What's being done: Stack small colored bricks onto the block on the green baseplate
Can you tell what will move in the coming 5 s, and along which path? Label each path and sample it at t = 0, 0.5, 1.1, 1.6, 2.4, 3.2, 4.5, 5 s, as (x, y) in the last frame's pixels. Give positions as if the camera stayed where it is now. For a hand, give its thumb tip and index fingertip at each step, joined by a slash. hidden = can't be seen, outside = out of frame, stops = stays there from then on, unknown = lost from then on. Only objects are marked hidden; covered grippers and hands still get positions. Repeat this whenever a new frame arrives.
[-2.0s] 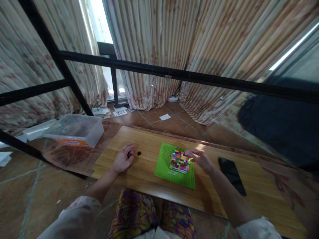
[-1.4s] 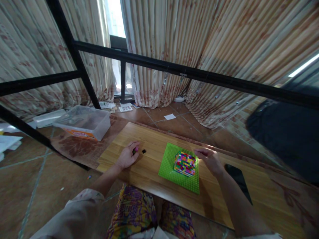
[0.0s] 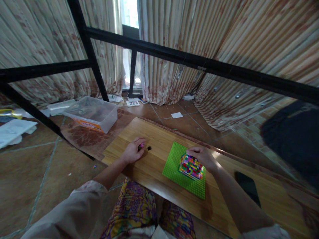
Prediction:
pink square brick: hidden hidden (149, 162) (165, 165) (196, 171) (186, 161) hidden (186, 162)
left hand: (143, 148)/(148, 141) (143, 145)/(147, 141) (141, 144)/(146, 139) (138, 140)/(143, 136) (145, 144)/(144, 136) (182, 169)/(190, 161) (149, 164)/(153, 154) (173, 175)/(178, 163)
right hand: (187, 152)/(186, 154) (188, 152)/(187, 153) (179, 148)/(176, 151) (124, 175)/(123, 169) (195, 173)/(192, 170) (190, 161)/(188, 160) (185, 162)/(183, 160) (195, 167)/(193, 165)

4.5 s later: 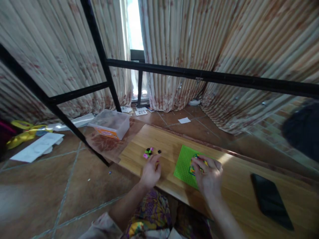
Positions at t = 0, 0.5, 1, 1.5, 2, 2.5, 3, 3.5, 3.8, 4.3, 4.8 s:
black square brick: (159, 151) (159, 151) (159, 151) (159, 151) (159, 151) (159, 151) (159, 151) (159, 151) (159, 151) (172, 159) (189, 170)
left hand: (159, 165)/(163, 157) (183, 175)/(187, 164) (189, 172)/(197, 163) (193, 162)/(196, 163) (192, 159)/(193, 154) (198, 161)/(195, 155) (197, 161)/(195, 156) (177, 156)/(175, 155) (153, 167)/(152, 164) (155, 167)/(154, 165) (192, 170)/(189, 171)
right hand: (194, 162)/(192, 160) (204, 167)/(202, 165) (197, 164)/(197, 164) (201, 164)/(199, 163) (199, 162)/(197, 164) (199, 162)/(197, 166) (201, 166)/(197, 165) (201, 171)/(197, 169) (167, 162)/(164, 159) (165, 161)/(162, 161) (190, 175)/(188, 172)

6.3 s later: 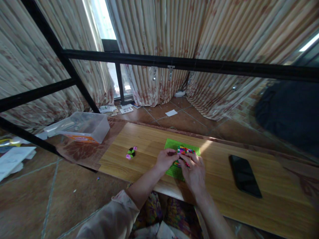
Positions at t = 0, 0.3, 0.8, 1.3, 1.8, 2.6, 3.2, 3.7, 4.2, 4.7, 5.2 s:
pink square brick: (128, 157) (128, 157) (128, 157) (128, 157) (128, 158) (166, 177) (164, 158) (179, 142) (181, 146) (184, 147) (181, 147)
left hand: (180, 156)/(178, 153) (182, 156)/(178, 153) (182, 157)/(177, 154) (156, 159)/(155, 157) (131, 163)/(131, 157) (168, 180)/(171, 178) (167, 161)/(168, 158) (180, 143)/(183, 143) (181, 145)/(188, 145) (181, 146)/(186, 148) (179, 145)/(183, 148)
right hand: (180, 159)/(179, 155) (180, 159)/(179, 156) (181, 163)/(178, 159) (185, 166)/(183, 160) (164, 185)/(162, 180) (170, 179)/(169, 173) (200, 160)/(198, 158) (204, 155)/(202, 154) (198, 150)/(196, 149) (189, 147)/(187, 145) (188, 147)/(184, 148)

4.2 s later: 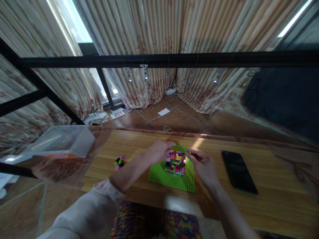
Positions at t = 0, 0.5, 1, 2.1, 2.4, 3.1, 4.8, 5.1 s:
left hand: (170, 150)/(177, 148) (170, 150)/(175, 152) (168, 149)/(173, 152) stops
right hand: (186, 153)/(185, 151) (178, 150)/(176, 149) (177, 151)/(173, 152) (173, 151)/(173, 151) (172, 151)/(173, 151) (174, 151)/(172, 151) (171, 151)/(172, 151) (170, 151)/(171, 151)

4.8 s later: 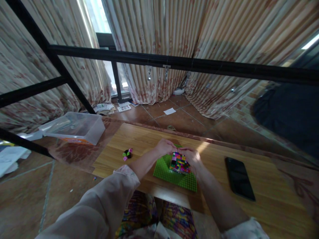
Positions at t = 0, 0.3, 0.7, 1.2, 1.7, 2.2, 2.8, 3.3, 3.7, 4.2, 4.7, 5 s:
black square brick: (129, 156) (129, 156) (129, 156) (129, 156) (138, 164) (188, 150) (183, 150) (182, 151) (182, 152) (181, 155) stops
left hand: (177, 151)/(177, 151) (177, 151)/(178, 151) (166, 144)/(167, 144) (115, 171)/(117, 166) (120, 167)/(123, 162) (135, 169)/(139, 166) (136, 170)/(139, 169) (136, 170)/(139, 170) (137, 170)/(140, 169) (123, 166)/(127, 163) (127, 166)/(125, 152) (126, 165)/(125, 153)
right hand: (177, 150)/(178, 150) (177, 150)/(178, 150) (189, 144)/(187, 145) (132, 164)/(131, 160) (135, 165)/(135, 166) (189, 149)/(187, 152) (185, 149)/(181, 151) (180, 151)/(181, 151) (180, 150)/(181, 152) (189, 147)/(187, 147) (132, 155)/(129, 150) (132, 154)/(130, 155)

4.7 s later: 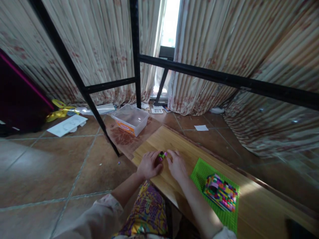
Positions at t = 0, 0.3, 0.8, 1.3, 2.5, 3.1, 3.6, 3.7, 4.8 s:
small pink brick: (165, 155) (166, 156) (223, 182) (230, 184) (228, 184) hidden hidden hidden hidden
small black brick: (161, 153) (161, 153) (161, 153) (161, 153) (161, 153) (161, 153) (159, 153) (159, 153) (238, 185)
left hand: (161, 166)/(162, 152) (160, 165)/(162, 153) (161, 162)/(162, 155) (162, 162)/(162, 154) (162, 161)/(162, 155) (160, 163)/(162, 152) (158, 161)/(159, 149) (158, 161)/(159, 149) (160, 158)/(157, 151)
right hand: (168, 158)/(166, 152) (167, 157)/(164, 157) (229, 185)/(223, 180) (235, 185)/(228, 182) (232, 184)/(230, 185) (172, 159)/(169, 155) (159, 153)/(157, 154) (159, 154)/(157, 154) (241, 188)/(231, 178)

